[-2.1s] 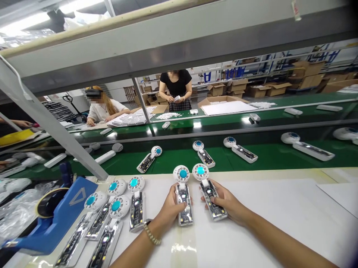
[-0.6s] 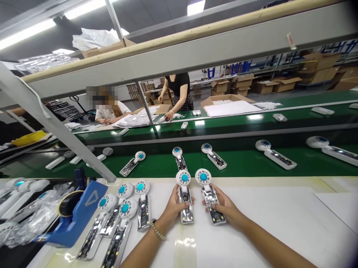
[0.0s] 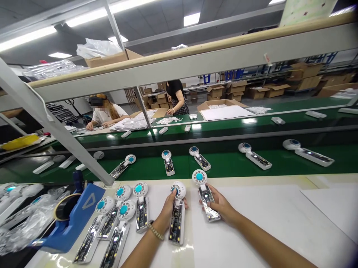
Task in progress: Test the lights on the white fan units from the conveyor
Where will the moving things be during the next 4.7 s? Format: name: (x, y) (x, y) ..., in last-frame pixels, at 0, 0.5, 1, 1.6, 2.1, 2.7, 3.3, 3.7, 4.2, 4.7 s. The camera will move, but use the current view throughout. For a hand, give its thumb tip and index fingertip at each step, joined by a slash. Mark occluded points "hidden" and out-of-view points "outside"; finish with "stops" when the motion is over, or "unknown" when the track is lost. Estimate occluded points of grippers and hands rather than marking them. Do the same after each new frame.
white handheld fan with blue center: (177, 212) (178, 214) (168, 167) (131, 156) stops
white handheld fan with blue center: (206, 196) (206, 197) (209, 179) (118, 160) stops
white handheld fan with blue center: (168, 162) (168, 162) (168, 162) (144, 162) (155, 159) (188, 182) stops
white handheld fan with blue center: (200, 158) (200, 158) (200, 158) (169, 157) (189, 161) (205, 177) (200, 178) (202, 180) stops
left hand: (176, 189)/(185, 199) (178, 190)/(186, 202) (167, 152)/(171, 159) (148, 162)/(148, 163) (167, 159)/(165, 158) (195, 190)/(191, 181) stops
right hand: (209, 203)/(205, 185) (208, 203)/(204, 185) (209, 163)/(205, 173) (171, 170)/(173, 165) (191, 170)/(192, 165) (207, 183)/(208, 175) (205, 185)/(203, 178) stops

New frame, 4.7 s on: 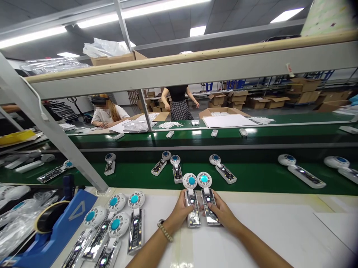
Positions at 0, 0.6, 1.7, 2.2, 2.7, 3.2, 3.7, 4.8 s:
white handheld fan with blue center: (192, 199) (193, 199) (187, 205) (155, 163) stops
white handheld fan with blue center: (208, 199) (209, 198) (217, 207) (203, 157) (194, 164) stops
white handheld fan with blue center: (177, 168) (177, 168) (177, 168) (141, 168) (142, 164) (181, 209) (189, 208) (192, 208)
white handheld fan with blue center: (223, 168) (223, 168) (223, 168) (223, 168) (185, 175) (208, 201) stops
left hand: (198, 206)/(192, 191) (200, 210)/(193, 191) (184, 188)/(192, 194) (157, 155)/(151, 154) (147, 161)/(147, 164) (189, 200)/(185, 192) (193, 204)/(188, 192) (194, 207)/(188, 192)
right hand: (208, 201)/(207, 188) (209, 204)/(206, 188) (218, 192)/(210, 199) (191, 162)/(194, 155) (180, 180)/(182, 177) (209, 196)/(208, 184) (207, 197)/(208, 186) (206, 202)/(207, 184)

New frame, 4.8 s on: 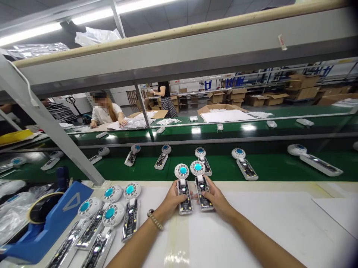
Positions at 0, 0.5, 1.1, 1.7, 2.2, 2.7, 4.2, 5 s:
white handheld fan with blue center: (183, 188) (183, 189) (183, 187) (182, 193) (179, 145) stops
white handheld fan with blue center: (202, 185) (198, 187) (201, 180) (206, 173) (223, 150) (168, 149) stops
white handheld fan with blue center: (203, 159) (203, 159) (203, 159) (203, 159) (165, 162) hidden (184, 183) (184, 183)
white handheld fan with blue center: (244, 164) (244, 164) (244, 164) (244, 164) (244, 164) (202, 158) (195, 175) (197, 176)
left hand: (190, 195)/(184, 182) (190, 197)/(185, 182) (189, 197)/(185, 182) (183, 185)/(192, 205) (172, 150)/(167, 149) unknown
right hand: (201, 189)/(203, 174) (201, 191)/(203, 174) (202, 191)/(203, 174) (213, 183)/(203, 201) (216, 152)/(219, 148) (193, 171)/(195, 169) (200, 184)/(200, 175) (200, 185)/(200, 175)

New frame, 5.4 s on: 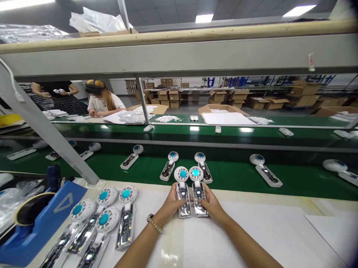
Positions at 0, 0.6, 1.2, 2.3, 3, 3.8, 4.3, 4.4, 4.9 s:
white handheld fan with blue center: (183, 192) (184, 191) (185, 192) (152, 179) stops
white handheld fan with blue center: (199, 191) (200, 191) (201, 191) (252, 173) (246, 183) stops
white handheld fan with blue center: (203, 165) (203, 165) (203, 165) (164, 167) (171, 176) (188, 204) (188, 203) (189, 205) (191, 205)
white handheld fan with blue center: (265, 170) (265, 170) (265, 170) (265, 170) (216, 186) (210, 211) (209, 210) (209, 212) (211, 209)
left hand: (189, 199)/(184, 184) (189, 199)/(184, 185) (189, 200)/(185, 184) (174, 156)/(170, 156) (174, 169)/(174, 168) (191, 207)/(188, 195) (193, 207)/(190, 193) (193, 208)/(189, 193) (195, 210)/(191, 195)
right hand: (199, 197)/(199, 181) (199, 197)/(199, 182) (200, 197)/(198, 181) (244, 160)/(253, 158) (206, 177)/(207, 175) (207, 206)/(209, 191) (207, 207)/(209, 188) stops

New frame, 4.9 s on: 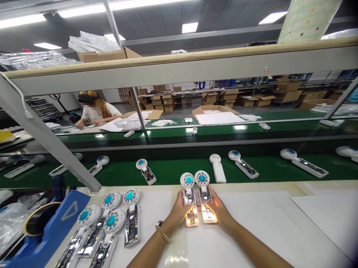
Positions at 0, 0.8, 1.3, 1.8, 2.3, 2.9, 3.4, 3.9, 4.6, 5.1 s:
white handheld fan with blue center: (190, 199) (190, 199) (191, 200) (191, 200) (191, 198) (188, 210) (181, 163) (157, 168) stops
white handheld fan with blue center: (206, 197) (205, 197) (206, 197) (206, 197) (206, 196) (214, 215) (209, 161) stops
white handheld fan with blue center: (243, 164) (243, 164) (243, 164) (243, 164) (243, 164) (243, 164) (243, 164) (190, 164) (196, 185) (189, 190)
white handheld fan with blue center: (303, 162) (303, 162) (303, 162) (303, 162) (303, 162) (303, 162) (303, 162) (268, 169) (261, 210) (200, 182)
left hand: (195, 203)/(190, 191) (195, 204)/(189, 190) (197, 208)/(190, 191) (197, 207)/(190, 190) (196, 206)/(189, 190) (185, 188)/(194, 204) (177, 166)/(174, 161) (184, 159)/(182, 157) (189, 176)/(185, 174) (193, 199)/(190, 186)
right hand: (204, 198)/(207, 183) (205, 200)/(206, 184) (205, 202)/(206, 183) (205, 203)/(206, 183) (205, 203)/(205, 183) (211, 191)/(202, 214) (222, 156)/(228, 151) (226, 171)/(228, 174) (211, 187)/(209, 182) (204, 192)/(203, 181)

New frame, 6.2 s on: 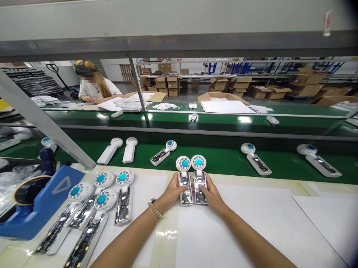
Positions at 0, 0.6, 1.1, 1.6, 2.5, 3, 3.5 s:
white handheld fan with blue center: (185, 180) (185, 180) (185, 180) (185, 181) (179, 193) (166, 150) (158, 151)
white handheld fan with blue center: (200, 179) (199, 179) (199, 180) (200, 180) (205, 196) (224, 153) (230, 161)
white handheld fan with blue center: (256, 159) (256, 159) (256, 159) (256, 159) (256, 159) (256, 159) (180, 168)
left hand: (190, 185)/(186, 174) (191, 186)/(186, 174) (192, 191)/(186, 174) (191, 190)/(187, 175) (179, 170)/(190, 188) (160, 147)/(156, 145) (127, 197)/(126, 196)
right hand: (199, 182)/(199, 170) (199, 183)/(200, 171) (199, 185)/(200, 170) (199, 185)/(199, 171) (210, 177)/(198, 185) (219, 145)/(222, 142) (185, 163)/(190, 164)

